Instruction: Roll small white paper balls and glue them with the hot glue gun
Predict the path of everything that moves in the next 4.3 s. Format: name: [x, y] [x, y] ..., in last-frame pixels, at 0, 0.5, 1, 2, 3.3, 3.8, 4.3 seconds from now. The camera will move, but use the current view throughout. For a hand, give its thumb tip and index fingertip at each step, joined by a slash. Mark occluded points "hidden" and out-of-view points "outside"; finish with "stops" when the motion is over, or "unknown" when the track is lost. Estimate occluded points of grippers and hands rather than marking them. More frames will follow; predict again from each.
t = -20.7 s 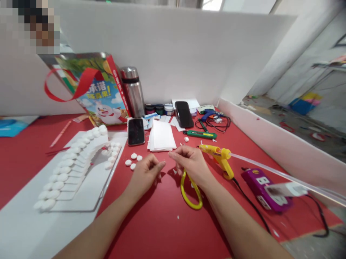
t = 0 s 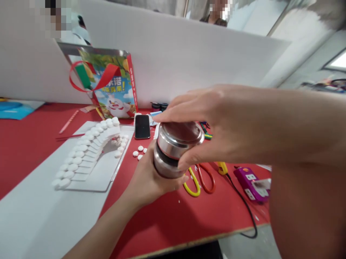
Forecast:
stainless steel thermos bottle: [169, 161] [170, 163] [168, 163] [172, 151] [146, 98] stops
steel thermos lid with red lining: hidden [182, 137] [179, 137] [184, 112] [144, 72] stops
left hand: [186, 176]/[175, 148] [188, 178]/[177, 145] [189, 175]/[173, 143] [176, 182]/[159, 155] unknown

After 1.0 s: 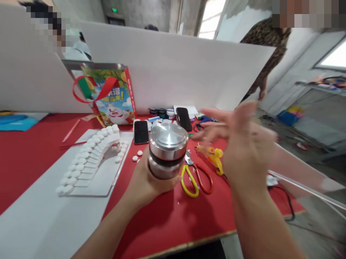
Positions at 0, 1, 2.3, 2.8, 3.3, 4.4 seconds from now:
stainless steel thermos bottle: [164, 165] [168, 154] [143, 104] stops
steel thermos lid with red lining: [169, 140] [174, 118] [141, 81] stops
left hand: [184, 175]/[169, 146] [174, 183]/[157, 159] unknown
right hand: [244, 100]/[200, 110] [157, 154]/[171, 138] [136, 101]/[146, 95] [146, 104]/[153, 96] [166, 137]/[168, 127] [166, 145]/[168, 144]

